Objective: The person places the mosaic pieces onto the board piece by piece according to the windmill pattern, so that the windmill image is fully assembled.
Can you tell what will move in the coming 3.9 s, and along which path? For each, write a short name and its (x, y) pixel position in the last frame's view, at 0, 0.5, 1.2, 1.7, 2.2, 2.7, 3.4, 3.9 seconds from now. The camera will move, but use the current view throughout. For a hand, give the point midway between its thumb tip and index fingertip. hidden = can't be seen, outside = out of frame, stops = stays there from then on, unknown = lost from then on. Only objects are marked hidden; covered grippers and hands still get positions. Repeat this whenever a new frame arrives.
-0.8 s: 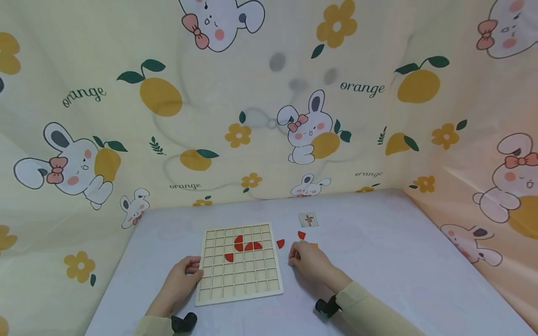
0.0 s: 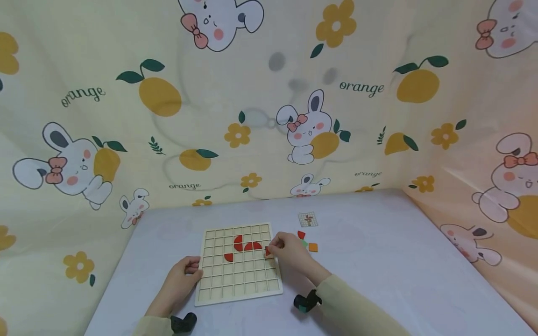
red quarter-circle mosaic piece: (268, 251) (241, 255) stops
right hand: (275, 248) (249, 251) (242, 253) (242, 255) (241, 256) (245, 256) (256, 249) (289, 238)

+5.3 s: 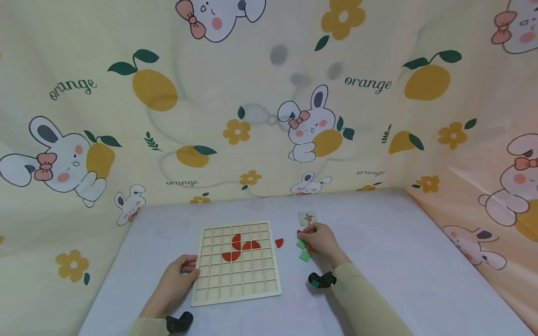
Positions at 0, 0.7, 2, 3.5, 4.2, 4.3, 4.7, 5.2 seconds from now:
red quarter-circle mosaic piece: (299, 232) (301, 232) (315, 228) (266, 252) (246, 258) stops
right hand: (306, 234) (307, 235) (320, 229) (273, 245) (250, 251) (250, 252) stops

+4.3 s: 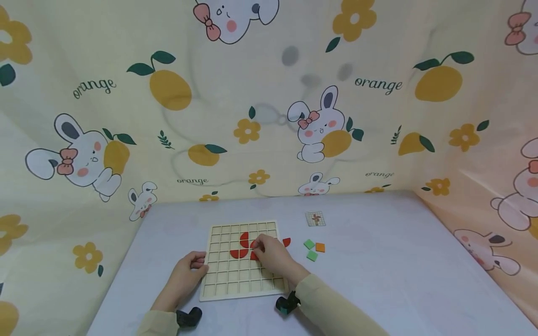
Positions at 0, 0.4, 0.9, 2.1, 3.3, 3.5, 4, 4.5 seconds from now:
red quarter-circle mosaic piece: (287, 242) (287, 242) (287, 242) (286, 243) (286, 243) (284, 243) (266, 256) (257, 262)
right hand: (258, 250) (258, 254) (258, 254) (289, 240) (293, 242) (292, 242) (273, 254) (264, 260)

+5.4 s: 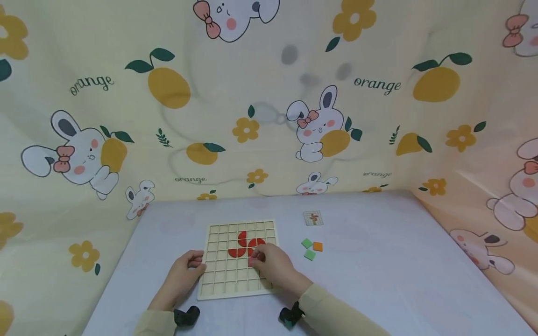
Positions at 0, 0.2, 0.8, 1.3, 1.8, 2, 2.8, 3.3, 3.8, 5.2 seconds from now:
green square mosaic piece: (307, 243) (307, 243) (307, 243) (307, 243) (307, 243) (307, 243) (307, 243) (306, 242) (306, 241) (276, 240)
right hand: (256, 262) (257, 262) (259, 260) (260, 257) (262, 253) (279, 243) (312, 239) (312, 240) (311, 239) (283, 236)

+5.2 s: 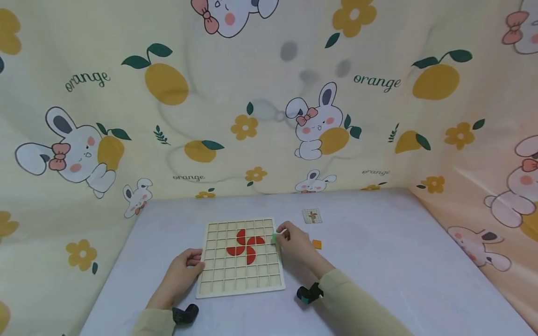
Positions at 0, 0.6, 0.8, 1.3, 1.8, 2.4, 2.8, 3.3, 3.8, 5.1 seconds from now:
green square mosaic piece: (275, 238) (241, 256) stops
orange square mosaic piece: (317, 244) (317, 244) (317, 244) (317, 244) (317, 244) (317, 244) (317, 244) (316, 243) (316, 242) (296, 239)
right hand: (282, 234) (247, 253) (245, 255) (244, 259) (247, 258) (306, 236) (319, 240) (322, 242) (322, 242) (304, 239)

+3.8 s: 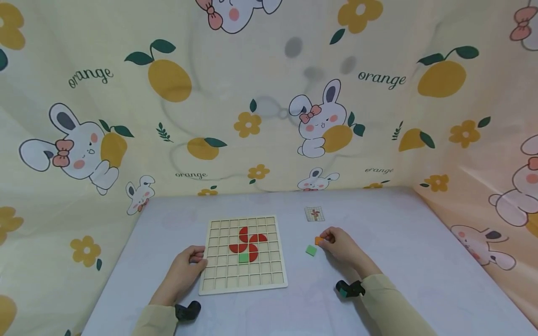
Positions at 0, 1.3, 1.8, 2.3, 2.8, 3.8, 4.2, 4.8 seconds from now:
orange square mosaic piece: (319, 240) (299, 237) (261, 256) (245, 267) stops
right hand: (325, 240) (307, 237) (268, 252) (252, 265) (250, 268) (250, 268) (279, 253) (315, 245)

